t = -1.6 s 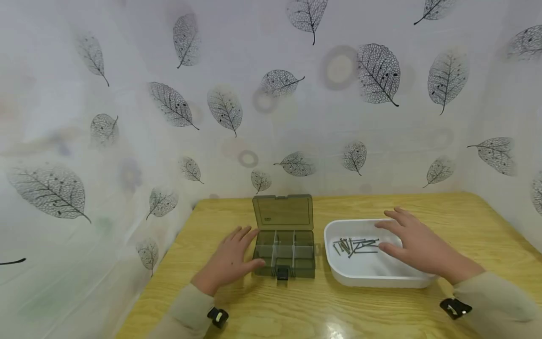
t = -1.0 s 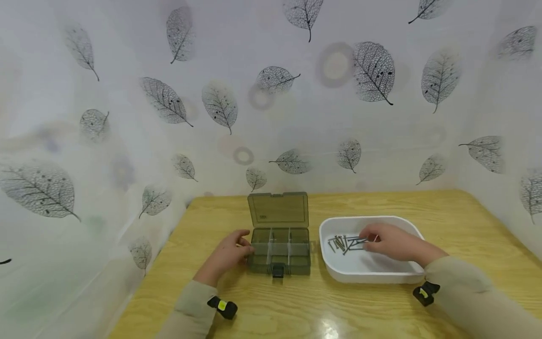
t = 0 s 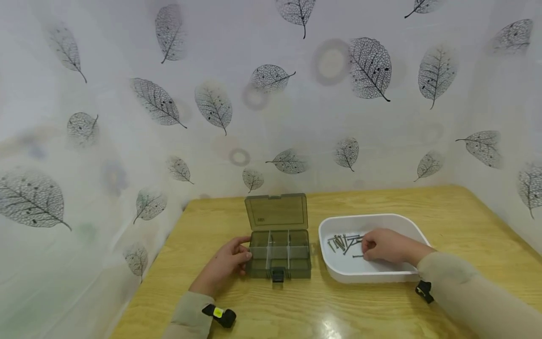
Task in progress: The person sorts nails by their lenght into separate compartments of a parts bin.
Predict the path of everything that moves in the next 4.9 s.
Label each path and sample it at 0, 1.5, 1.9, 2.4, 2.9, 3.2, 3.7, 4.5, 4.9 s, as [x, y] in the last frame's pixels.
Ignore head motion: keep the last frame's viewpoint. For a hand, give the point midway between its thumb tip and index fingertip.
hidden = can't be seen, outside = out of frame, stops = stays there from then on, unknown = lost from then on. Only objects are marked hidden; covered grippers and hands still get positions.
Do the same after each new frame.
long silver nail: [359, 256] [306, 222] [300, 228] hidden hidden hidden hidden hidden hidden
right hand: [366, 258] [311, 227] [301, 227] [317, 228] [343, 233] [358, 241] [365, 244] [368, 249] [357, 243]

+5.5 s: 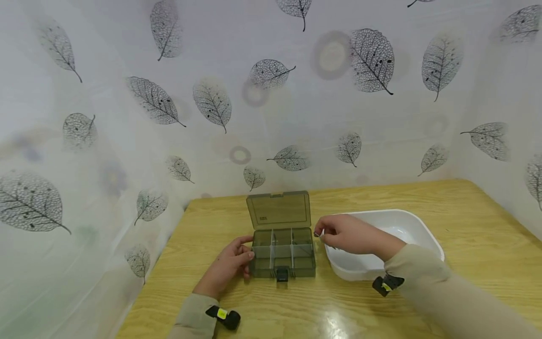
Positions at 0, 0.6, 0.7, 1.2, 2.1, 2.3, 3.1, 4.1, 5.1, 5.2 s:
short dark nail: [319, 236] [302, 242] [302, 244] [297, 263] stops
short dark nail: [362, 234] [362, 234] [362, 234] [362, 234] [362, 234] [362, 234] [375, 241] [346, 236] [301, 241] [300, 243]
right hand: [319, 237] [302, 242] [303, 243] [323, 237] [366, 239] [369, 242] [376, 250] [346, 237] [303, 241] [301, 242]

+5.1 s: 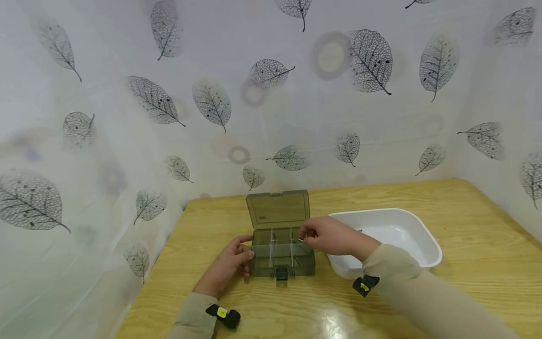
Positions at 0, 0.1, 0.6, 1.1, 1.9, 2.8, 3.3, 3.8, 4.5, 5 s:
short dark nail: [301, 240] [299, 242] [301, 261] [301, 261] [301, 261] [301, 261] [301, 261] [301, 261] hidden hidden
short dark nail: [367, 243] [367, 243] [367, 243] [367, 243] [367, 243] [366, 244] [356, 239] [320, 241] [302, 245] hidden
right hand: [303, 240] [301, 240] [309, 239] [332, 238] [370, 246] [372, 249] [354, 239] [318, 242] [303, 243] [318, 240]

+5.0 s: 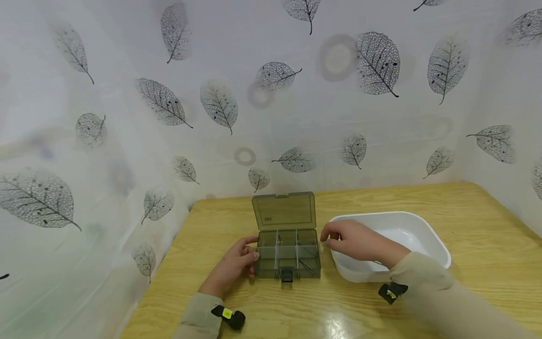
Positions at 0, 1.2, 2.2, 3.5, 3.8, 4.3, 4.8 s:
long silver nail: [378, 263] [372, 259] [373, 248] [305, 233] [300, 229] [299, 225] hidden
right hand: [324, 242] [373, 264] [375, 253] [308, 235] [302, 230] [300, 225] [307, 225]

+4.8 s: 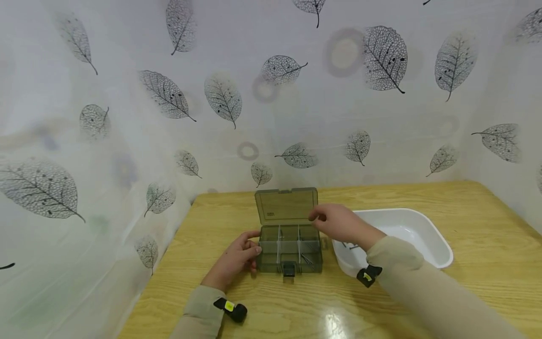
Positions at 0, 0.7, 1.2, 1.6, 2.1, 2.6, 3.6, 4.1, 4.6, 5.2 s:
long silver nail: [354, 247] [354, 247] [354, 247] [359, 245] [360, 256] [358, 244] [310, 221] [309, 230] hidden hidden
right hand: [310, 221] [348, 229] [364, 240] [362, 248] [366, 257] [362, 247] [311, 222] [311, 225] [337, 227] [365, 237]

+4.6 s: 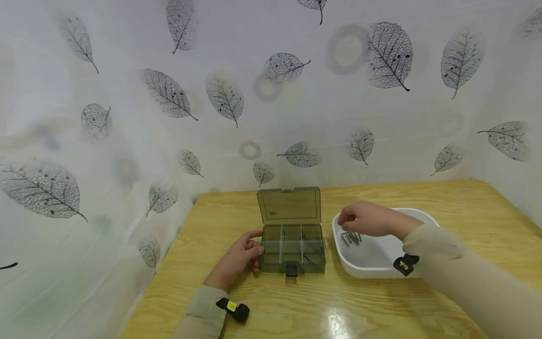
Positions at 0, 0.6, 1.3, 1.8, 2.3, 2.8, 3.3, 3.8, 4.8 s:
short dark nail: [364, 231] [364, 231] [376, 242] [375, 240] [365, 237] [339, 236] [314, 242] hidden hidden
right hand: [340, 227] [369, 237] [377, 251] [378, 246] [365, 240] [341, 238] [314, 243] [325, 239] [358, 238]

